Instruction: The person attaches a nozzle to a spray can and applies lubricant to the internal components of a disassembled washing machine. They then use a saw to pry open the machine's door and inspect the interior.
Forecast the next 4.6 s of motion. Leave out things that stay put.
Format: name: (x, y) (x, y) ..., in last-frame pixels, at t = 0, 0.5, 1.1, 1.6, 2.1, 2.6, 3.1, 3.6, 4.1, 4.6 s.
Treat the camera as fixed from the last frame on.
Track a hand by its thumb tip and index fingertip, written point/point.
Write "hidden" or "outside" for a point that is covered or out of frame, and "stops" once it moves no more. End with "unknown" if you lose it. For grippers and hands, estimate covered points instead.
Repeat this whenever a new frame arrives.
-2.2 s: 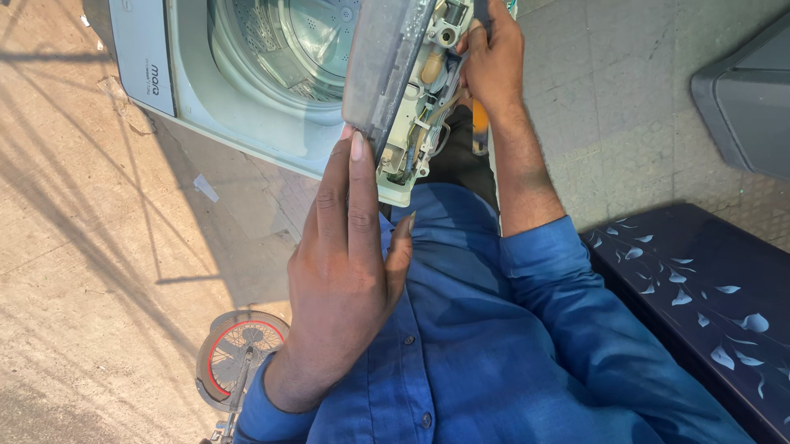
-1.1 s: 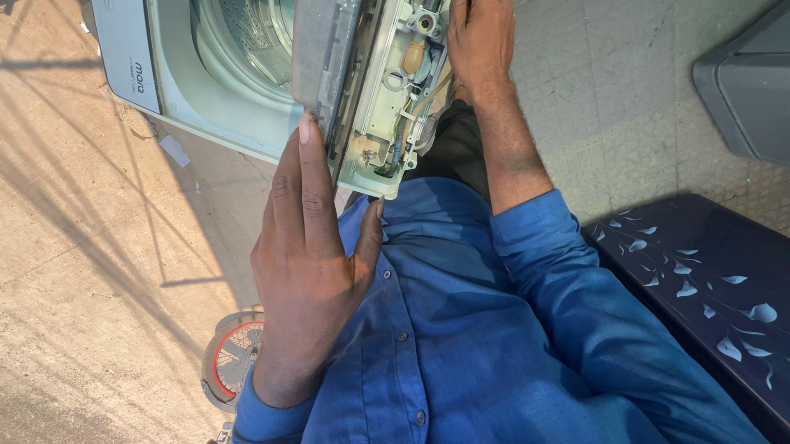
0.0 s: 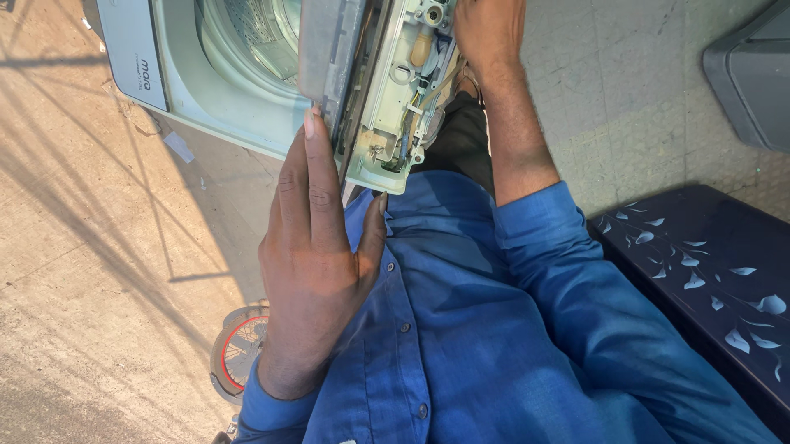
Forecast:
translucent folding washing machine lid: (338, 74) (335, 52) (344, 24) (315, 19) (252, 11) (234, 18) (231, 18) (228, 18) (226, 21) (230, 12)
left hand: (380, 200)/(308, 124) (358, 199)/(294, 116) (316, 178)/(252, 90) (280, 162)/(205, 52) (218, 139)/(131, 31) (185, 109)/(76, 10) (181, 111)/(68, 7) (179, 111)/(66, 4) (178, 109)/(70, 7) (176, 109)/outside

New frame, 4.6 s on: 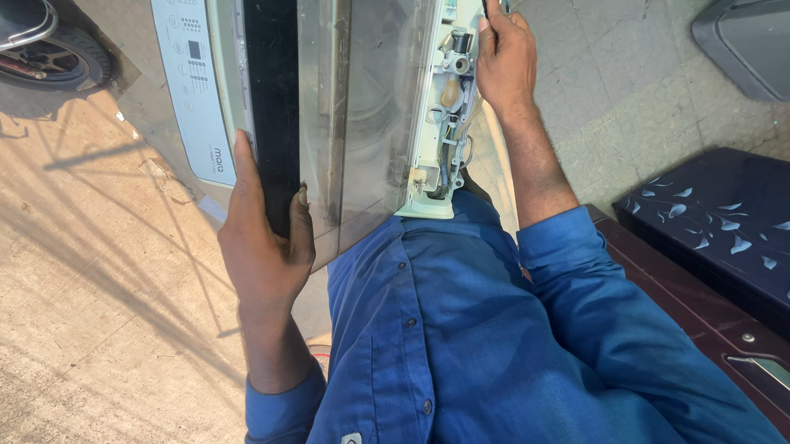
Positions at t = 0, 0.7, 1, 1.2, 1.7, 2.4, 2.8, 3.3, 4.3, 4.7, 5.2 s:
translucent folding washing machine lid: (336, 113) (333, 124) (331, 128) (328, 129) (317, 126) (312, 110) (312, 95) (308, 75) (319, 89) (312, 95) (311, 95)
hand saw with yellow handle: (485, 9) (482, 19) (479, 17) (477, 23) hidden hidden (502, 25) (492, 21) (486, 29) (493, 42) (483, 25)
left hand: (297, 193)/(235, 133) (298, 196)/(236, 137) (298, 200)/(235, 140) (297, 198)/(234, 137) (291, 191)/(230, 133) (254, 135)/(198, 87) (250, 132)/(196, 82) (246, 127)/(195, 76) (230, 82)/(214, 80) (186, 86)/(202, 96) (187, 85)/(201, 94)
right hand: (482, 19)/(479, 3) (481, 30)/(479, 15) (478, 25)/(477, 9) (477, 34)/(476, 14) (480, 21)/(484, 27) unknown

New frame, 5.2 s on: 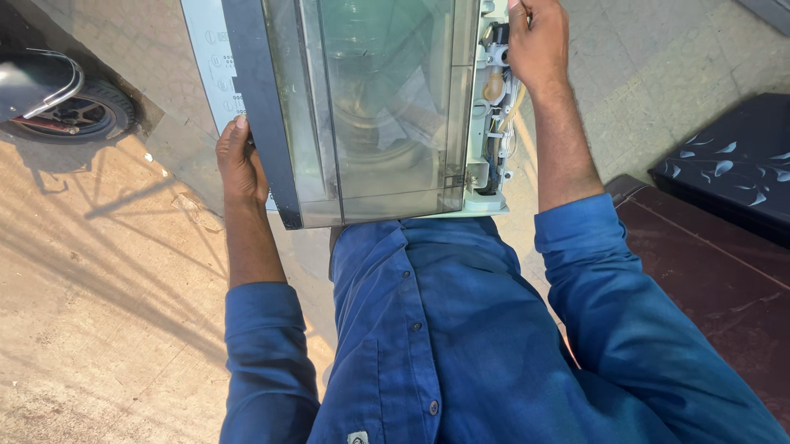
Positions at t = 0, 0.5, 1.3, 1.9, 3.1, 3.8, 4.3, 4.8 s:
translucent folding washing machine lid: (355, 109) (359, 111) (359, 111) (355, 116) (354, 123) (351, 122) (352, 126) (353, 128)
hand saw with yellow handle: (526, 10) (526, 16) (533, 28) (527, 41) hidden (526, 41) (524, 46) (518, 48)
left hand: (240, 118)/(253, 125) (244, 119)/(257, 122) (264, 119)/(257, 124) (261, 122)/(256, 126) (268, 144)/(253, 140) stops
right hand: outside/(519, 11) (512, 0)/(514, 7) (526, 3)/(527, 11) outside/(528, 13) (537, 11)/(540, 19) (527, 52)/(525, 25) (523, 55)/(523, 34) (517, 53)/(517, 40)

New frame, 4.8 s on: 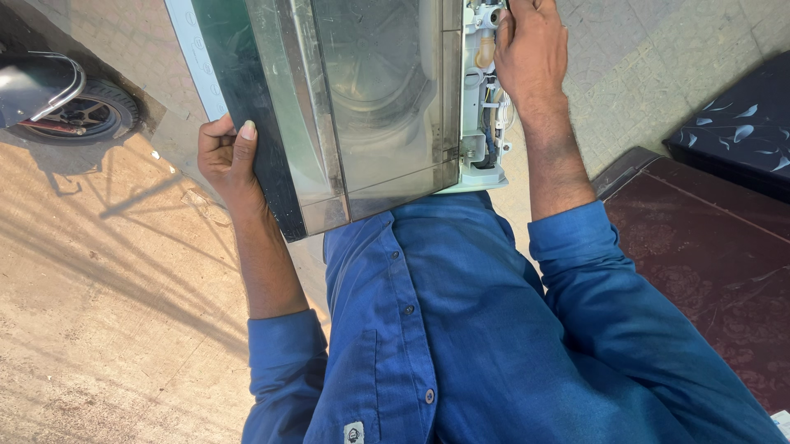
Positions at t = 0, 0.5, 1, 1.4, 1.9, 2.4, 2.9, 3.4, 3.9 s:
hand saw with yellow handle: (507, 6) (507, 6) (506, 5) (514, 12) (505, 16) (495, 21) hidden hidden hidden
right hand: (506, 12)/outside (497, 4)/(500, 2) (506, 9)/(507, 3) (500, 3)/(501, 2) outside/(487, 1) (483, 12)/(481, 11) outside/(489, 20) outside/(479, 17) outside/(485, 8)

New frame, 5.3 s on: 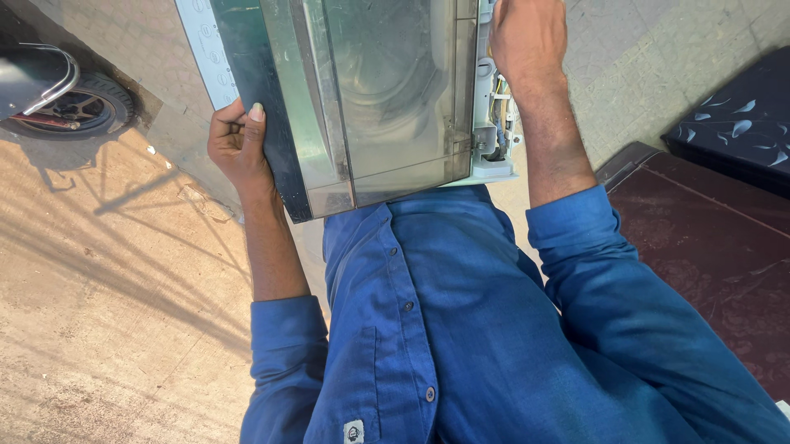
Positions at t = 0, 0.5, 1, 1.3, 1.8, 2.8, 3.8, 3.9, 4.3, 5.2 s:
left hand: (255, 107)/(248, 103) (255, 110)/(248, 104) (258, 109)/(251, 102) (257, 107)/(251, 101) (257, 109)/(249, 103) (265, 96)/(258, 90) stops

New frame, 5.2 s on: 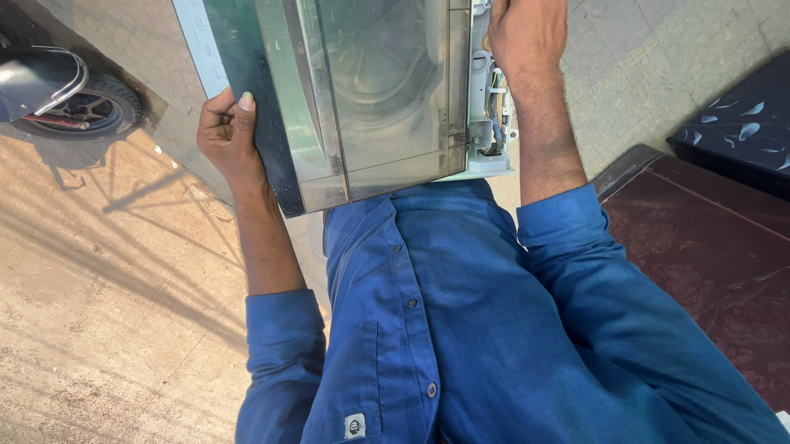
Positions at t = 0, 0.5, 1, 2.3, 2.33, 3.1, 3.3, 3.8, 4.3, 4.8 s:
translucent folding washing machine lid: (343, 94) (345, 92) (345, 91) (340, 94) (340, 94) (345, 81) (347, 77) (351, 81) (368, 84) (413, 60)
hand saw with yellow handle: hidden outside outside (506, 25) (508, 26) (569, 24) (602, 35) (620, 59) (653, 131) (596, 90)
left hand: (247, 101)/(240, 94) (247, 101)/(240, 94) (247, 102)/(240, 95) (245, 103)/(238, 98) (246, 104)/(238, 98) (262, 102)/(247, 88) (274, 106)/(244, 90) (287, 116)/(248, 100) (335, 155)/(319, 137) (608, 133)/(597, 98)
right hand: outside/(508, 5) outside outside/(507, 1) outside/(508, 9) outside/(513, 8) (560, 60)/(558, 34) (582, 79)/(583, 56) (599, 110)/(602, 89) (646, 168)/(648, 144) (624, 142)/(623, 102)

